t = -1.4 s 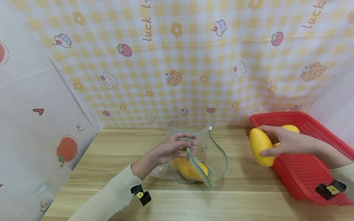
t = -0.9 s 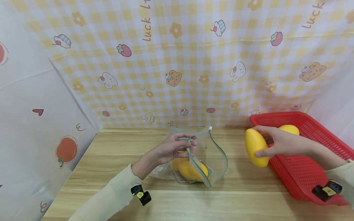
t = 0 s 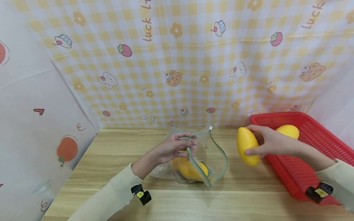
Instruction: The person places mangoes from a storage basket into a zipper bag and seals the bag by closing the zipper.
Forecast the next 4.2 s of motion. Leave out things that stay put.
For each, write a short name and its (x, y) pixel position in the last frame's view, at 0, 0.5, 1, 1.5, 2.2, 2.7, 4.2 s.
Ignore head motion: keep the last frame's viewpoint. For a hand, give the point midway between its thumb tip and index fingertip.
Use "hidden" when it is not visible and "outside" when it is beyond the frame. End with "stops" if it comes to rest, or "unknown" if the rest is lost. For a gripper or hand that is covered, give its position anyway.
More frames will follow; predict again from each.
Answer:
yellow mango: (248, 146) (242, 148) (235, 149) (227, 151) (211, 166) stops
right hand: (243, 143) (236, 144) (230, 146) (221, 147) (228, 142) (234, 144) (270, 141)

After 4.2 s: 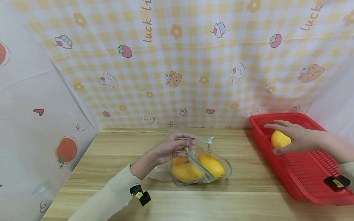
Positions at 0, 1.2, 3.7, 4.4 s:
right hand: (269, 141) (285, 145) (281, 145) (282, 143)

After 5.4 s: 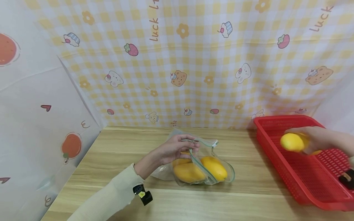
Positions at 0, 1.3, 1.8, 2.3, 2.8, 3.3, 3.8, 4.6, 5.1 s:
yellow mango: (295, 142) (294, 137) (291, 135) (286, 134) (281, 133) (275, 134) (268, 136) (251, 149) (240, 156)
right hand: (292, 146) (291, 141) (289, 139) (283, 138) (280, 137) (272, 138) (265, 139) (248, 152) (238, 160)

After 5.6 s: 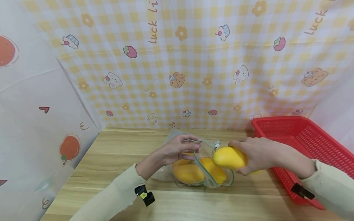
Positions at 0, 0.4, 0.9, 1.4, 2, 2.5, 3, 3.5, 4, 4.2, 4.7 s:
yellow mango: (231, 158) (225, 158) (220, 158) (217, 159) (217, 161) (218, 159) (220, 159) (219, 158) (219, 157) (218, 157) (212, 163)
right hand: (232, 161) (227, 161) (222, 162) (219, 161) (219, 163) (219, 162) (220, 162) (221, 161) (220, 159) (219, 159) (218, 153)

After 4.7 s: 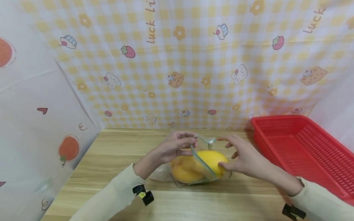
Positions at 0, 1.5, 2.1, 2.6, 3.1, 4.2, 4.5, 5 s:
yellow mango: hidden hidden hidden (208, 153) (203, 148) (205, 149) (205, 150) (199, 146)
yellow mango: (211, 163) (206, 163) (203, 163) (200, 160) (197, 161) (201, 166) (202, 167) (202, 164)
clear zipper bag with green seal: (195, 163) (196, 163) (195, 161) (198, 155) (199, 149) (201, 154) stops
left hand: (195, 139) (192, 143) (189, 141) (184, 134) (181, 126) (198, 114) (194, 120) (183, 118)
right hand: (217, 153) (225, 168) (225, 164) (223, 149) (220, 134) (212, 144) (214, 151) (227, 166)

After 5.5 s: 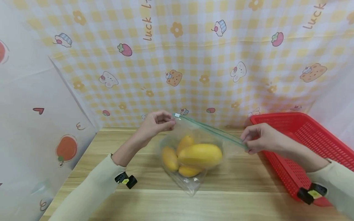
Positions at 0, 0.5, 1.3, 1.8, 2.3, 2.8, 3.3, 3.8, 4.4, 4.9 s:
yellow mango: (190, 170) (201, 171) (201, 167) stops
yellow mango: (201, 156) (208, 152) (206, 148) stops
left hand: (172, 123) (176, 133) (172, 122) (177, 126) (178, 127) stops
right hand: (243, 145) (241, 119) (234, 123) (219, 125) (207, 127) (193, 131) (180, 130) stops

